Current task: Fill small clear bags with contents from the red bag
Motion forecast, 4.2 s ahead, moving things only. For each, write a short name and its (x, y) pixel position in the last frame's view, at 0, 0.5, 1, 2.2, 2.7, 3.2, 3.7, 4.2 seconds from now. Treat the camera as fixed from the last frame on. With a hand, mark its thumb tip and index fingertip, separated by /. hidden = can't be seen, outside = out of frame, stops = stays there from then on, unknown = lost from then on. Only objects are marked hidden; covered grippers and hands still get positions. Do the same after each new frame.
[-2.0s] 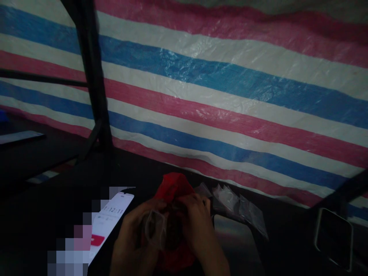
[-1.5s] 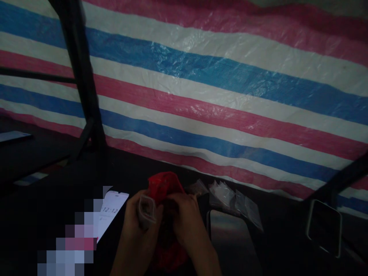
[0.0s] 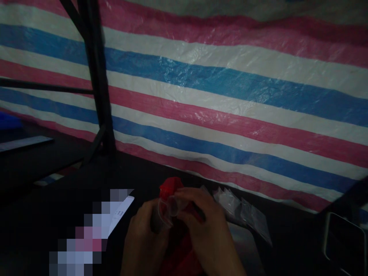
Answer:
small clear zip bag: (163, 215) (162, 215) (167, 220) (242, 253) (240, 253) (240, 252) (225, 235) (219, 231)
small clear scoop cup: (175, 205) (179, 198) hidden hidden hidden hidden hidden hidden
left hand: (166, 213)/(164, 204) (164, 211)/(163, 204) (173, 214)/(162, 198) unknown
right hand: (184, 210)/(173, 197) (186, 207)/(170, 194) (177, 218)/(173, 220) (254, 221)/(248, 227) (252, 227)/(247, 232) (247, 229)/(247, 238) (234, 215)/(233, 209) (226, 216)/(224, 203)

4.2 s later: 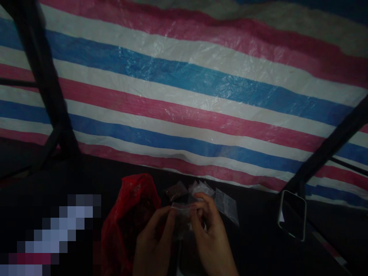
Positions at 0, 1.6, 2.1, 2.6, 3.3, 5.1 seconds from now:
small clear zip bag: (183, 222) (175, 179) (173, 188) stops
small clear zip bag: hidden hidden (198, 194) (194, 194) (144, 239) hidden
right hand: (191, 207)/(192, 195) (180, 165)/(181, 162) (197, 181)/(199, 176) (196, 196)/(196, 191) (144, 216)/(147, 210) (142, 232)/(125, 219)

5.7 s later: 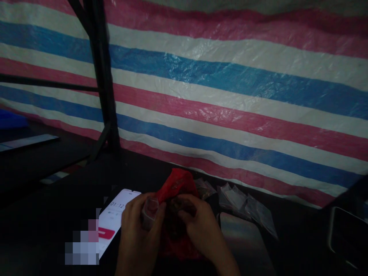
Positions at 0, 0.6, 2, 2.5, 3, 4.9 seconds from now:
small clear zip bag: (150, 212) (182, 219) hidden (140, 230) hidden (137, 217)
small clear scoop cup: (177, 205) (193, 213) hidden (174, 215) (180, 202) (168, 213)
left hand: (163, 203)/(154, 196) (183, 217)/(187, 197) unknown
right hand: (180, 213)/(172, 199) (204, 221)/(181, 201) (194, 231)/(175, 217) (180, 223)/(168, 207) (185, 212)/(175, 194) (180, 222)/(165, 207)

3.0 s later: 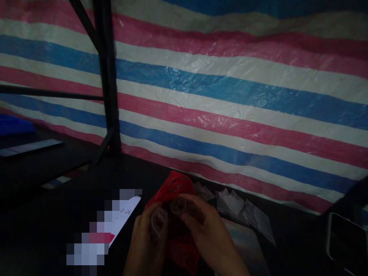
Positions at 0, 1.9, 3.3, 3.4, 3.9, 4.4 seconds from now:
small clear zip bag: hidden (136, 221) (166, 225) (163, 226) (140, 228) (168, 233)
small clear scoop cup: (178, 206) (167, 218) (172, 219) (175, 216) (176, 212) (178, 211)
right hand: (183, 216)/(174, 199) (178, 227)/(164, 212) (183, 229)/(160, 213) (183, 227)/(160, 214) (184, 216)/(175, 202) (181, 253)/(167, 246)

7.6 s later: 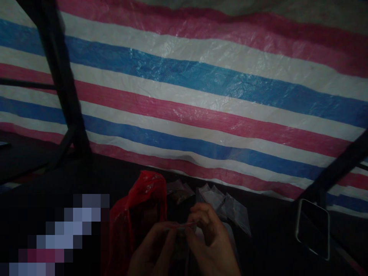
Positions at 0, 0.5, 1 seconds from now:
small clear zip bag: (182, 241) (217, 246) (204, 237)
right hand: (184, 228)/(189, 213) (216, 219)/(217, 209) (191, 243)/(187, 226)

